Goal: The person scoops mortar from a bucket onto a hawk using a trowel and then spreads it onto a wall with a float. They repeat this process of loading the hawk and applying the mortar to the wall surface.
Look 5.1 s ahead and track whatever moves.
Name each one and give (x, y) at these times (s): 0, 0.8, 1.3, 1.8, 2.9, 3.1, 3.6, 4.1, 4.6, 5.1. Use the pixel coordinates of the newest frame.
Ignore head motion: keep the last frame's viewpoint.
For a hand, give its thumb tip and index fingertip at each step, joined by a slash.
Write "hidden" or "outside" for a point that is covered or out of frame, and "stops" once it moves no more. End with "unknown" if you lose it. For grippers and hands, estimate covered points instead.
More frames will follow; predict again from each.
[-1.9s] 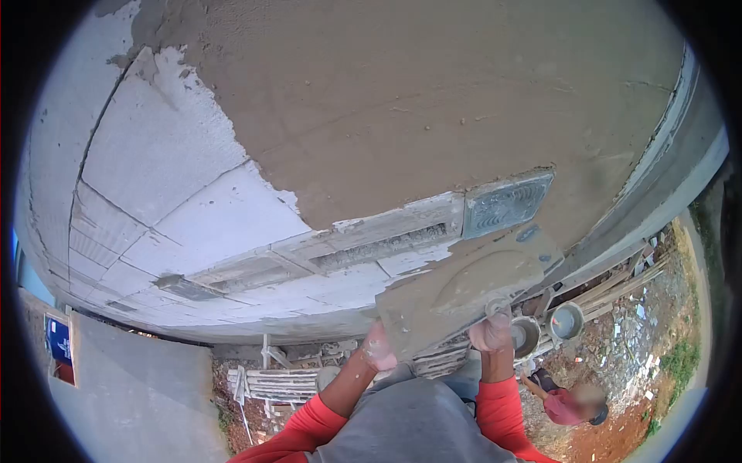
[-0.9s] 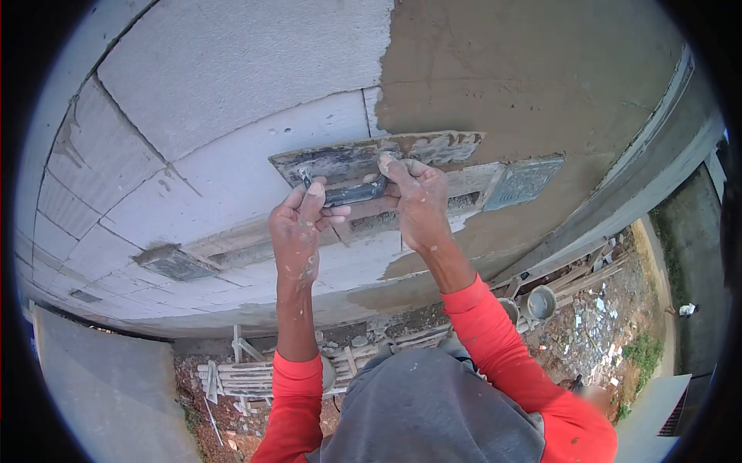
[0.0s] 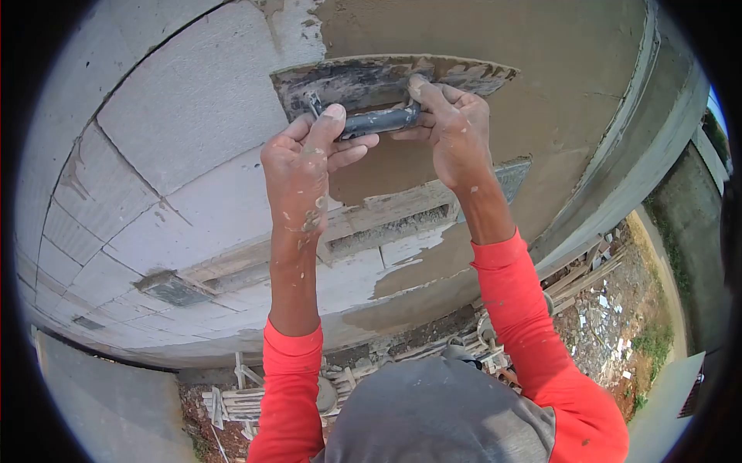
rectangular plastering float with black handle: (383, 88) (442, 155) (425, 71) hidden hidden (531, 140) (544, 56) (534, 107) (523, 145) outside
left hand: (336, 110)/(346, 112) (398, 177)/(404, 176) (376, 98)/(384, 102) outside (563, 12)/(557, 13) (509, 157)/(507, 162) (525, 62)/(524, 69) (588, 11)/(585, 17) (468, 253)/(465, 252) (473, 234)/(469, 234)
right hand: (418, 80)/(406, 93) (464, 143)/(453, 157) (449, 71)/(435, 90) outside (614, 13)/(586, 4) (543, 143)/(531, 155) (560, 59)/(546, 73) unknown

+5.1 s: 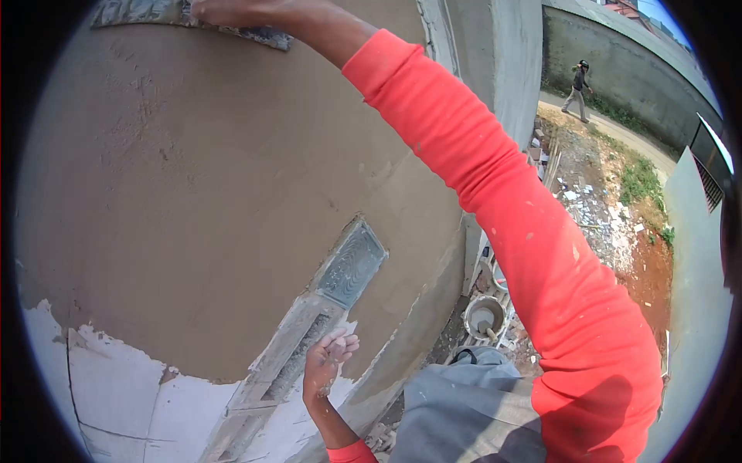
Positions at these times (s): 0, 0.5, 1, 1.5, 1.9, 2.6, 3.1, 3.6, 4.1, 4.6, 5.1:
rectangular plastering float with black handle: (183, 14) (233, 78) (247, 156) (157, 271) outside hidden outside (151, 144) (453, 95) (481, 298) (454, 345)
left hand: (346, 340)/(350, 332) (377, 393)/(380, 390) (368, 417)/(372, 416) (350, 394)/(357, 395) (348, 402)/(354, 402) (331, 369)/(339, 368) (356, 414)/(361, 413) (360, 344)/(367, 345) (414, 357)/(418, 361) (468, 347)/(479, 352) (445, 355)/(455, 353)
right hand: (200, 19)/(233, 14) (277, 98)/(316, 80) (288, 169)/(330, 160) (183, 277)/(195, 270) outside unknown

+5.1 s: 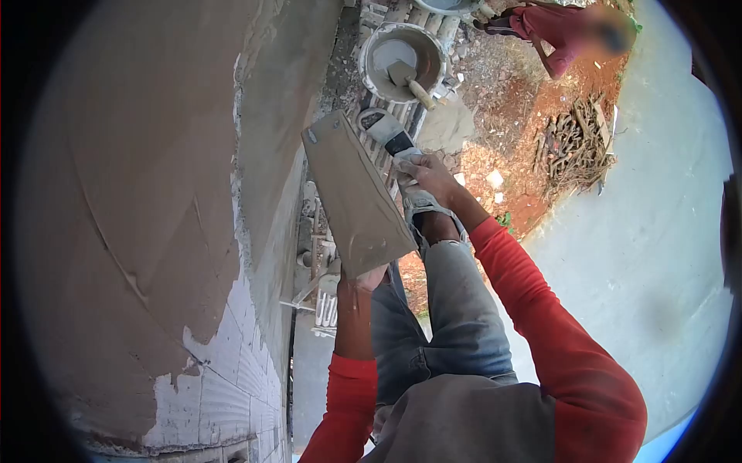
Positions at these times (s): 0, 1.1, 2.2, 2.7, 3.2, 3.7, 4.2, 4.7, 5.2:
rectangular plastering float with black handle: (357, 194) (390, 63) (384, 72) (366, 66) (347, 95) (387, 105) (367, 102) (360, 151) hidden
pointed trowel with wooden handle: (410, 83) (429, 88) hidden (424, 91) (424, 81) (403, 93) (421, 73) (425, 90) (425, 90)
left hand: (346, 234)/(365, 217) (395, 73)/(392, 64) (399, 67)/(396, 55) (387, 59)/(383, 48) (364, 125)/(356, 116) (382, 149)/(386, 139) (364, 149)/(364, 133) (313, 221)/(336, 192) outside
right hand: (400, 166)/(396, 168) (443, 108)/(443, 103) (449, 81)/(451, 79) (427, 98)/(430, 100) (432, 113)/(433, 116) (400, 137)/(410, 124) (429, 98)/(426, 105) (417, 174)/(388, 153) unknown

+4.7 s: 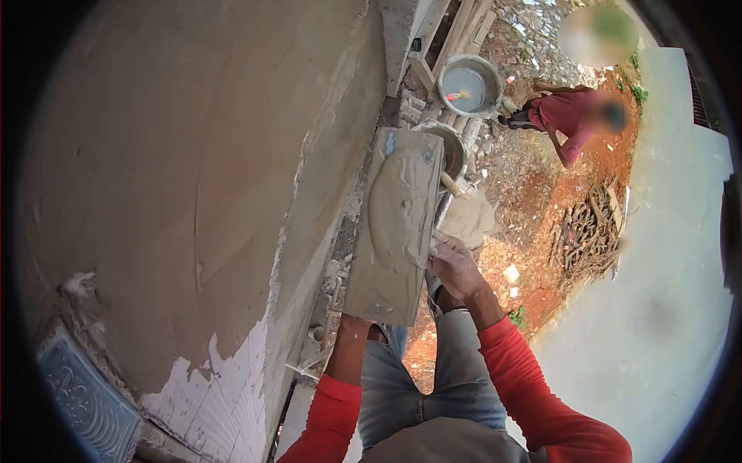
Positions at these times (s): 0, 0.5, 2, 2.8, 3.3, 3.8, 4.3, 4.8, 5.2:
rectangular plastering float with black handle: (394, 226) outside hidden hidden hidden hidden hidden hidden hidden
left hand: (350, 274)/(371, 254) outside unknown
right hand: (434, 241)/(415, 227) outside unknown

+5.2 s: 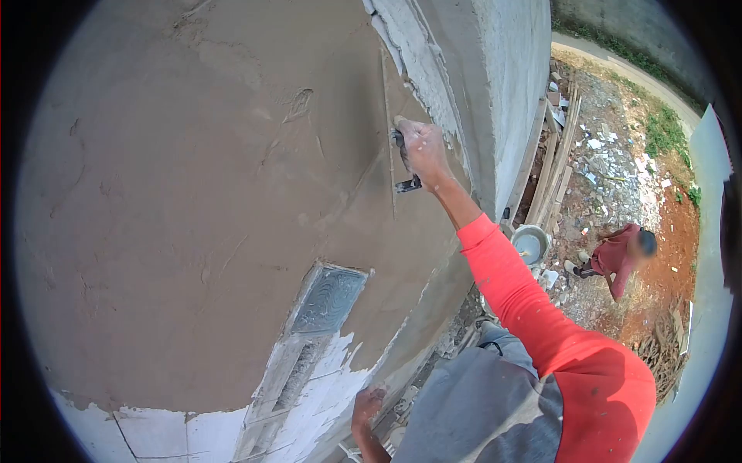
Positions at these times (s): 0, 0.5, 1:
rectangular plastering float with black handle: (392, 133) (383, 98) (317, 182)
left hand: (382, 399)/(384, 384) (377, 386)/(381, 375) (375, 349)/(377, 341)
right hand: (397, 119)/(404, 145) (400, 98)/(406, 110) (338, 155)/(360, 156)

